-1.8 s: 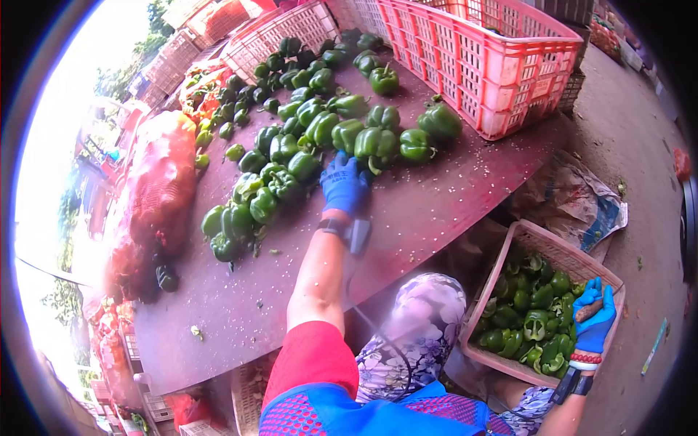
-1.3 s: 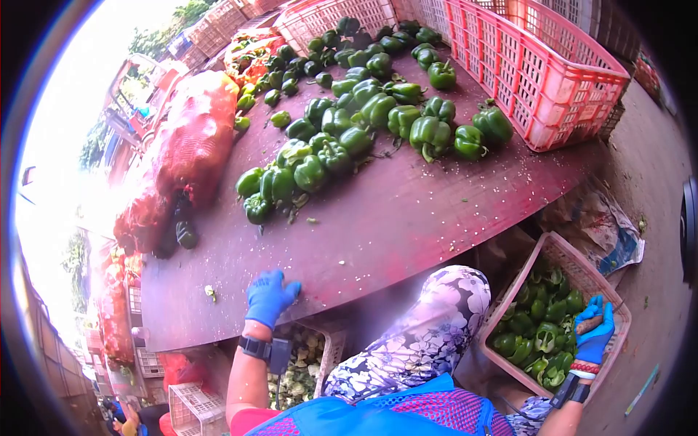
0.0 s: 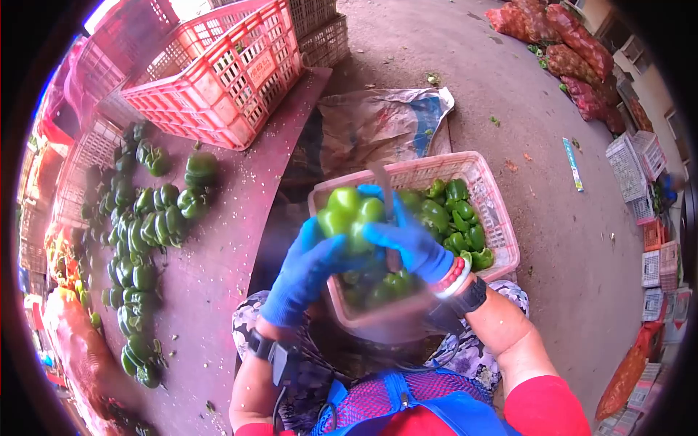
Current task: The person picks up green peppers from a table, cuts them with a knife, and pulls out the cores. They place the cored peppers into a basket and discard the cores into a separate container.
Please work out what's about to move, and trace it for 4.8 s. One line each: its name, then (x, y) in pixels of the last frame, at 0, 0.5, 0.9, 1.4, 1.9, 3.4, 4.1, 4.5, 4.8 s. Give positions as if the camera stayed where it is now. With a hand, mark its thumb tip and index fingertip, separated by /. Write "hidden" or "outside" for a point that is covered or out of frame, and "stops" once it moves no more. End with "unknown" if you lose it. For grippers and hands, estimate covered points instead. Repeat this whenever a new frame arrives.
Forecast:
knife with wooden handle: (387, 213) (386, 228) (409, 246) (407, 255) (404, 264) (381, 244) (372, 218) (381, 215) (372, 229)
green bell pepper: (351, 218) (354, 232) (364, 232) (374, 221) (371, 224) hidden hidden hidden hidden
large green bell pepper: (140, 350) (140, 350) (140, 350) (140, 350) (140, 350) (146, 351) (336, 232) (330, 222) (340, 223)
left hand: (339, 239)/(335, 212) (343, 246)/(343, 227) (352, 241)/(356, 224) (374, 224)/(370, 223) (345, 196)/(352, 205) (149, 348)/(142, 352) (339, 258)/(313, 213) (333, 235)/(326, 212) (342, 232)/(332, 219)
right hand: (369, 227)/(361, 197) (359, 241)/(354, 211) (411, 197)/(393, 204) (391, 227)/(390, 204) (398, 219)/(389, 221) (365, 210)/(356, 207) (349, 242)/(344, 207) (380, 232)/(379, 188) (380, 241)/(379, 198)

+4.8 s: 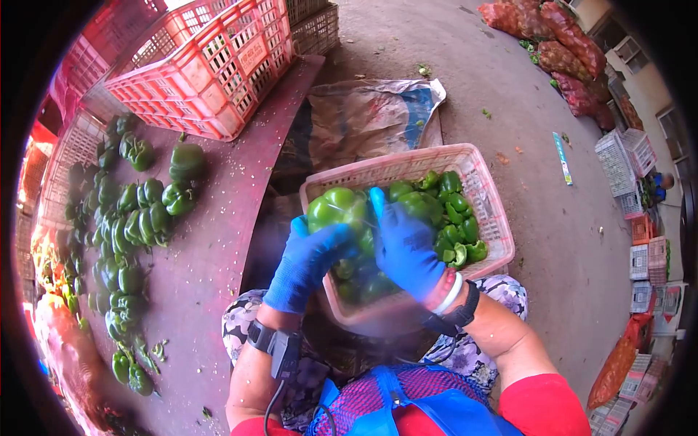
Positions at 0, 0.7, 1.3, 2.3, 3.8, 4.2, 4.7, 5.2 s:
knife with wooden handle: (373, 223) hidden hidden (406, 209) (399, 200) (389, 204) (417, 259) (385, 226)
large green bell pepper: (339, 217) (302, 206) (375, 254) (385, 226) (360, 209) (353, 219) (363, 236) (375, 265)
left hand: (343, 228)/(330, 213) (306, 224)/(300, 209) (349, 271)/(356, 226) (378, 247)/(371, 226) (376, 235)/(379, 204) (365, 235)/(360, 211) (371, 257)/(371, 228) (376, 274)/(375, 277)
right hand: (381, 236)/(381, 191) (378, 243)/(379, 201) (417, 245)/(373, 224) (393, 252)/(387, 201) (384, 219)/(378, 197) (373, 219)/(367, 205) (390, 215)/(377, 215) (389, 260)/(369, 256)

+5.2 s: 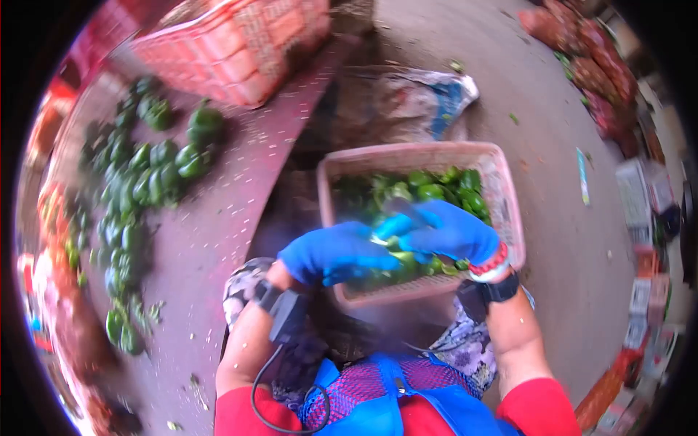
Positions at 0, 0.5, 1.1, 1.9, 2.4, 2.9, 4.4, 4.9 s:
knife with wooden handle: (406, 210) (425, 215) (439, 200) hidden hidden hidden (410, 221) (410, 221)
large green bell pepper: (390, 250) (222, 328) (154, 429) (154, 429) (177, 434) (181, 423) hidden hidden
green bell pepper: (131, 340) (131, 340) (131, 340) (139, 354) stops
green bell pepper: (115, 327) (115, 327) (115, 327) (108, 340) (116, 336) stops
small pale pepper scrap: (174, 426) (174, 426) (174, 426) (174, 426) outside hidden hidden hidden
bunch of green pepper pieces: hidden (115, 352) (141, 302) (153, 296) (170, 291) stops
left hand: (389, 259)/(387, 262) (281, 302)/(274, 271) (125, 308)/(115, 305) (146, 315)/(130, 308) (178, 433)/outside (186, 419)/(180, 417) (145, 344)/(141, 336) (144, 350)/(143, 344)
right hand: (405, 246)/(385, 239) (404, 207)/(401, 208) (423, 199)/(423, 197) (410, 215)/(411, 214) (433, 203)/(431, 203) (431, 199)/(430, 195) (400, 224)/(402, 224) (398, 227)/(399, 224)

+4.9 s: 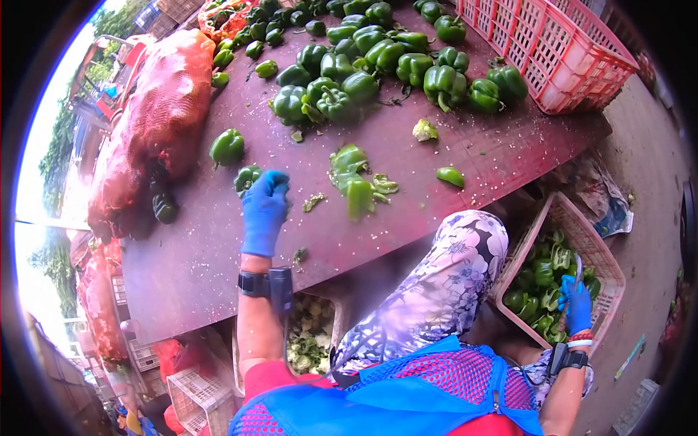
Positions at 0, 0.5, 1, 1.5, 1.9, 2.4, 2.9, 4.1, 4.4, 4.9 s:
knife with wooden handle: (575, 283) (573, 275) (570, 280) (598, 282) (594, 296) (598, 288) (602, 282) (592, 278) (580, 282) (570, 267)
pale pepper core: (425, 131) (425, 131) (425, 131) (425, 131) (425, 131) (425, 131) (418, 130) (395, 211) (268, 261) hidden
small oval green pepper piece: (450, 177) (450, 177) (450, 177) (450, 177) (450, 177) (478, 166) hidden hidden hidden hidden
bunch of green pepper pieces: (353, 180) (356, 181) (344, 191) (546, 226) hidden hidden hidden hidden hidden hidden
left hand: (283, 187)/(285, 180) (350, 216)/(341, 162) (349, 203)/(351, 186) (525, 228)/(520, 173) (377, 172)/(378, 165) (478, 180)/(484, 164) (418, 135)/(417, 121) (393, 223)/(389, 198) (278, 263)/(264, 253) (385, 193)/(370, 187)
right hand: (569, 281)/(565, 279) (565, 277)/(562, 276) (562, 286)/(561, 283) (589, 277)/(587, 273) (596, 281)/(593, 275) (597, 279)/(594, 274) (598, 273)/(596, 267) (583, 281)/(591, 260) (572, 276)/(571, 268) (562, 270)/(562, 261)

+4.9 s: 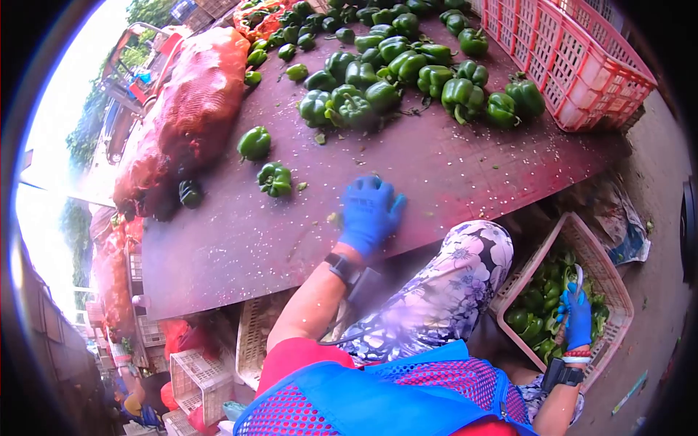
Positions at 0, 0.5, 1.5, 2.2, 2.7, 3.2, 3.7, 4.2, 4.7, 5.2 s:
knife with wooden handle: (577, 290) (577, 306) (613, 297) (599, 301) (616, 309) (613, 314) (611, 320) (608, 319) (603, 327) (612, 316)
green bell pepper: (275, 179) (275, 179) (600, 253) (607, 277) (596, 298) (603, 310) (617, 290) (593, 307) (587, 306) (603, 290)
left hand: (396, 198)/(383, 191) (284, 228)/(259, 206) (605, 261)/(607, 254) (612, 285)/(605, 274) (596, 306)/(602, 282) (613, 296)/(622, 284) (618, 294)/(624, 269) (590, 312)/(598, 303) (590, 314)/(591, 308) (606, 298)/(607, 289)
right hand: (568, 292)/(570, 283) (594, 278)/(584, 268) (600, 300)/(624, 280) (581, 300)/(615, 296) (596, 313)/(622, 287) (618, 336)/(612, 305) (611, 309)/(607, 299) (594, 327)/(612, 293) (604, 328)/(603, 296) (611, 308)/(601, 302)

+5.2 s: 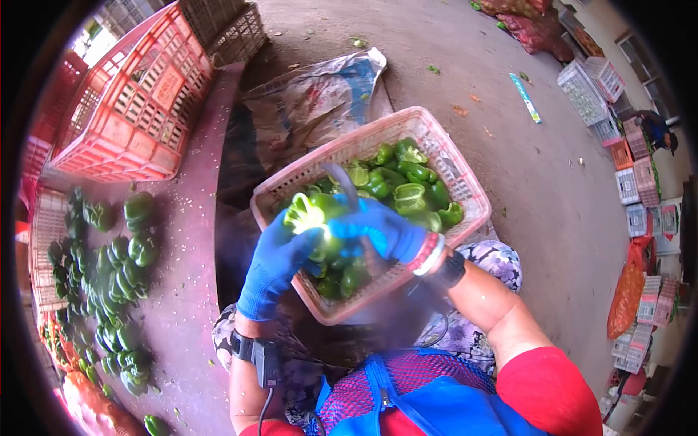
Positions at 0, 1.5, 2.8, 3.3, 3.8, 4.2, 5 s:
knife with wooden handle: (353, 210) (341, 193) (358, 211) (375, 203) (372, 222) (325, 243) (306, 248)
green bell pepper: (314, 218) (313, 212) (305, 246) hidden hidden hidden hidden
green bell pepper: (156, 425) (156, 425) (156, 425) (156, 425) (157, 426) (165, 430) (275, 226)
left hand: (316, 227)/(316, 210) (312, 207)/(320, 220) (312, 258)/(310, 240) outside (146, 418)/outside (162, 428)/(156, 435) (257, 253)/(275, 218)
right hand: (334, 220)/(326, 227) (340, 219)/(345, 200) (341, 209)/(342, 219) (358, 173)/(340, 183) (355, 203)/(355, 212) (314, 231)/(313, 241) (312, 261)/(302, 203)

